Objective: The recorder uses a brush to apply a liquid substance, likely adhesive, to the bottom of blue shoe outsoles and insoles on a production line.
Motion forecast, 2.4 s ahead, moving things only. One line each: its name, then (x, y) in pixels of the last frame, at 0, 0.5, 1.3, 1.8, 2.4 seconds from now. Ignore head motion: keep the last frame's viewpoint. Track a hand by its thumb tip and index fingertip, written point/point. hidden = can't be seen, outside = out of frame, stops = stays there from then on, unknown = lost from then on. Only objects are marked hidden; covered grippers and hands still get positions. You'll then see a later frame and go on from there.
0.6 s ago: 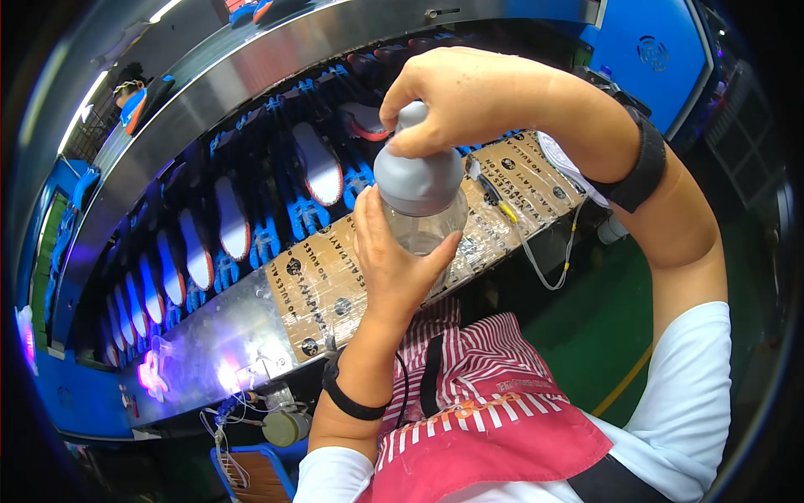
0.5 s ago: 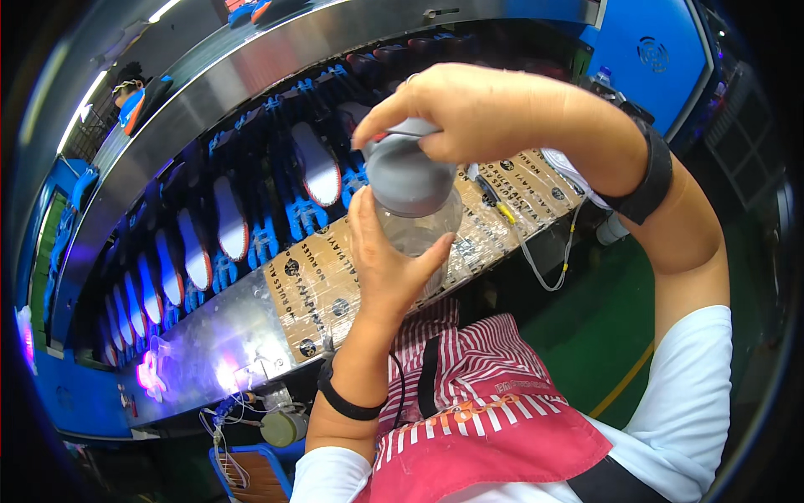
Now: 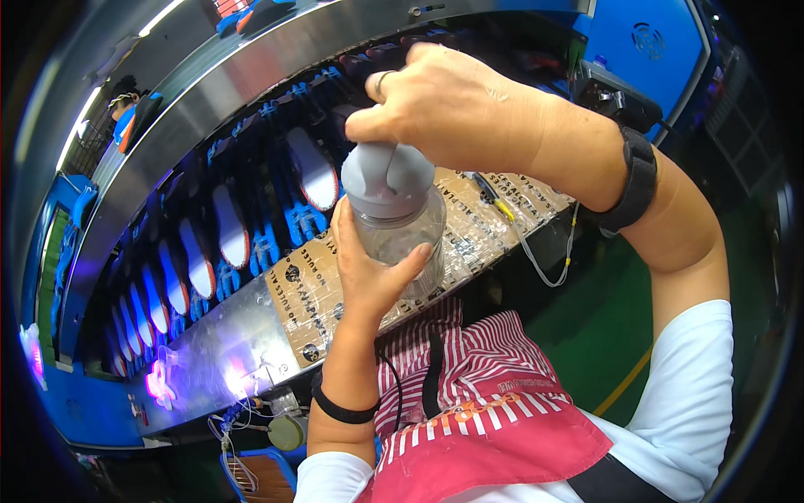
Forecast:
clear plastic drinking bottle: (403, 236) (396, 228) (376, 234) (376, 233) (369, 261)
grey bottle lid: (387, 176) (457, 79) (558, 258) (535, 250) (527, 207)
left hand: (426, 250)/(353, 194) (417, 248)/(332, 193) (360, 235)/(299, 208) (391, 237)/(323, 200) (383, 291)/(329, 235)
right hand: (411, 126)/(376, 126) (501, 61)/(479, 48) (566, 253)/(551, 252) (542, 245)/(526, 248) (523, 216)/(506, 217)

